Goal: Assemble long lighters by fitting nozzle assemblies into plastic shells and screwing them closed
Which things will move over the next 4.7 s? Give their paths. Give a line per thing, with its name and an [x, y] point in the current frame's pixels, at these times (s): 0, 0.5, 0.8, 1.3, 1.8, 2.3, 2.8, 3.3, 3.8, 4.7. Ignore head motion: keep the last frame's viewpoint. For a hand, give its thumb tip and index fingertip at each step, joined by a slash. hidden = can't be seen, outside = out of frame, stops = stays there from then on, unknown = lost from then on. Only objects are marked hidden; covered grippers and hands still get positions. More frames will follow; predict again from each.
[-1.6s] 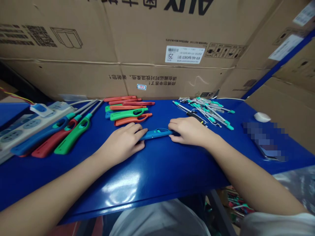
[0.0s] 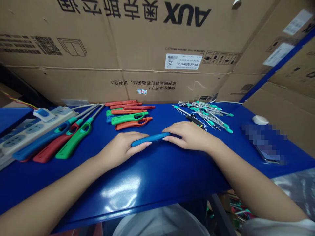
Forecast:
blue long lighter: [153, 138] [153, 137] [148, 133] [151, 137] [149, 140] [150, 141] [157, 144] [163, 143] [163, 143] [164, 146]
black and yellow screwdriver: [196, 121] [196, 121] [196, 121] [196, 121] [196, 121] [196, 121] [196, 121] [195, 119] [193, 117] [211, 100]
teal plastic collar: hidden hidden [184, 119] [167, 132] [163, 137] [164, 137] [172, 139] [178, 138] stops
metal nozzle assembly with teal tip and wires: [183, 111] [183, 111] [183, 111] [183, 111] [183, 111] [183, 111] [183, 111] [183, 111] [186, 122] [192, 113]
left hand: [150, 144]/[153, 139] [148, 145]/[149, 138] [144, 139]/[144, 131] [149, 144]/[150, 139] [151, 144]/[148, 153] [149, 146]/[145, 152] [150, 150]/[153, 141] [148, 148]/[153, 140] [149, 148]/[152, 142] [150, 152]/[153, 146]
right hand: [165, 139]/[162, 138] [168, 137]/[171, 132] [186, 119]/[186, 119] [167, 135]/[164, 131] [165, 138]/[163, 136] [165, 138]/[163, 136] [168, 145]/[173, 141] [194, 123]/[194, 118] [192, 119]/[192, 118] [206, 101]/[210, 106]

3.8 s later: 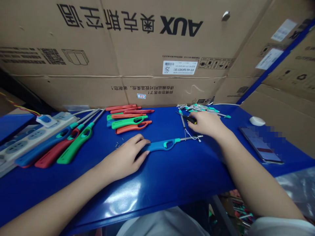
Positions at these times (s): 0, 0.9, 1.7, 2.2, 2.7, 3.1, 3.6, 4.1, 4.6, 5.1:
blue long lighter: [163, 146] [164, 148] [163, 151] [170, 148] [171, 148] [171, 147] [172, 148] [172, 148] [172, 148] [168, 149]
black and yellow screwdriver: [191, 120] [208, 103] [150, 138] [166, 122] [176, 123] [175, 124] [176, 124] [176, 124] [176, 125] [156, 125]
teal plastic collar: [178, 140] [178, 142] hidden hidden [185, 142] [185, 142] [185, 142] [185, 142] [187, 141] hidden
metal nozzle assembly with teal tip and wires: [184, 125] [189, 116] [182, 117] [182, 117] hidden hidden hidden hidden hidden hidden
small metal screw: hidden hidden hidden [138, 134] [152, 143] [153, 144] [154, 144] [154, 144] [154, 145] [153, 150]
left hand: [149, 151]/[152, 145] [150, 155]/[152, 149] [154, 160]/[163, 148] [158, 158]/[165, 147] [157, 149]/[156, 138] [155, 147]/[156, 147] [155, 148]/[156, 148] [155, 147]/[157, 148] [155, 148]/[157, 149] [158, 152]/[157, 154]
right hand: [190, 122]/[191, 121] [203, 105]/[208, 108] [152, 141]/[147, 135] [172, 116]/[168, 119] [181, 114]/[179, 118] [180, 114]/[178, 118] [180, 114]/[178, 119] [181, 114]/[178, 119] [180, 113]/[178, 116] [156, 128]/[153, 108]

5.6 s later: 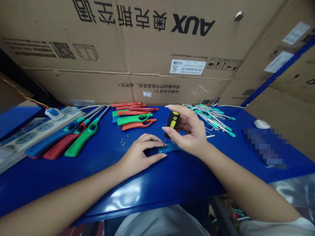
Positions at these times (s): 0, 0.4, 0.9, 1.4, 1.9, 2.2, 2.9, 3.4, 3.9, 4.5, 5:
black and yellow screwdriver: [172, 122] [174, 122] [173, 126] [173, 129] [173, 126] [173, 126] [181, 123] [181, 122] [168, 125] [171, 123] [175, 122]
left hand: [166, 156]/[167, 147] [163, 156]/[168, 143] [163, 156]/[167, 144] [164, 157]/[167, 145] [164, 156]/[168, 146] [164, 156]/[168, 146] [163, 149]/[165, 147] [163, 149]/[166, 149] [164, 150]/[165, 150] [164, 158]/[166, 144] [163, 153]/[164, 146]
right hand: [164, 132]/[168, 108] [166, 129]/[171, 106] [164, 134]/[169, 112] [164, 138]/[169, 115] [164, 135]/[169, 113] [164, 134]/[168, 113] [172, 129]/[182, 107] [171, 130]/[180, 108] [168, 136]/[162, 110] [166, 133]/[166, 110] [168, 132]/[171, 108]

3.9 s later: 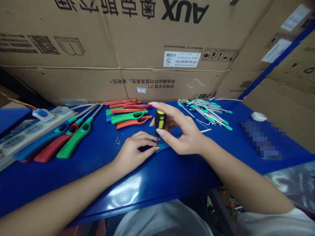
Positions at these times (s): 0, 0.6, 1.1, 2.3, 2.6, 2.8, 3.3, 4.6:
black and yellow screwdriver: [160, 122] [163, 120] [167, 118] [166, 120] [164, 121] [163, 122] [160, 118] [170, 121]
left hand: [159, 148]/[160, 147] [160, 155]/[161, 141] [159, 150]/[159, 143] [160, 153]/[163, 143] [160, 153]/[164, 143] stops
right hand: [161, 133]/[152, 106] [158, 130]/[156, 105] [161, 129]/[161, 103] [161, 130]/[161, 105] [160, 132]/[158, 107] [159, 133]/[156, 109] [157, 130]/[154, 102] [160, 125]/[160, 111]

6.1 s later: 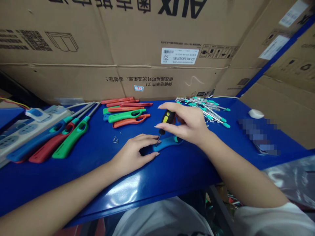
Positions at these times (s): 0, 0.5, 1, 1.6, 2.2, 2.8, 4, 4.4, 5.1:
black and yellow screwdriver: [167, 121] [159, 121] [162, 122] [162, 125] [159, 128] [160, 128] [165, 125] [168, 124] [158, 125]
right hand: [157, 126]/[155, 109] [163, 119]/[148, 105] [162, 121]/[152, 108] [161, 128]/[150, 116] [159, 131]/[150, 122] [165, 126]/[148, 117] [151, 132]/[153, 119] [153, 127]/[155, 119] [165, 120]/[147, 117]

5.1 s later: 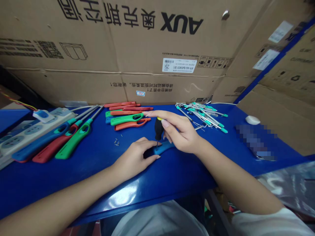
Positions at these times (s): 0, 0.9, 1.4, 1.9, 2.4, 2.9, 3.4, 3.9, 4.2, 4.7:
blue long lighter: [166, 146] [168, 144] [168, 145] [160, 150] [164, 148] [165, 147] [166, 146] [166, 147] [164, 149] [162, 150]
black and yellow screwdriver: [159, 128] [162, 129] [162, 129] [153, 135] [158, 133] [157, 132] [159, 133] [159, 132] [159, 138] [162, 132]
right hand: [165, 123]/[148, 120] [167, 122]/[151, 116] [167, 125]/[147, 120] [155, 133]/[137, 127] [160, 129]/[141, 123] [158, 130]/[141, 124] [163, 127]/[144, 126] [161, 127]/[147, 127] [157, 135]/[145, 130] [153, 135]/[147, 128]

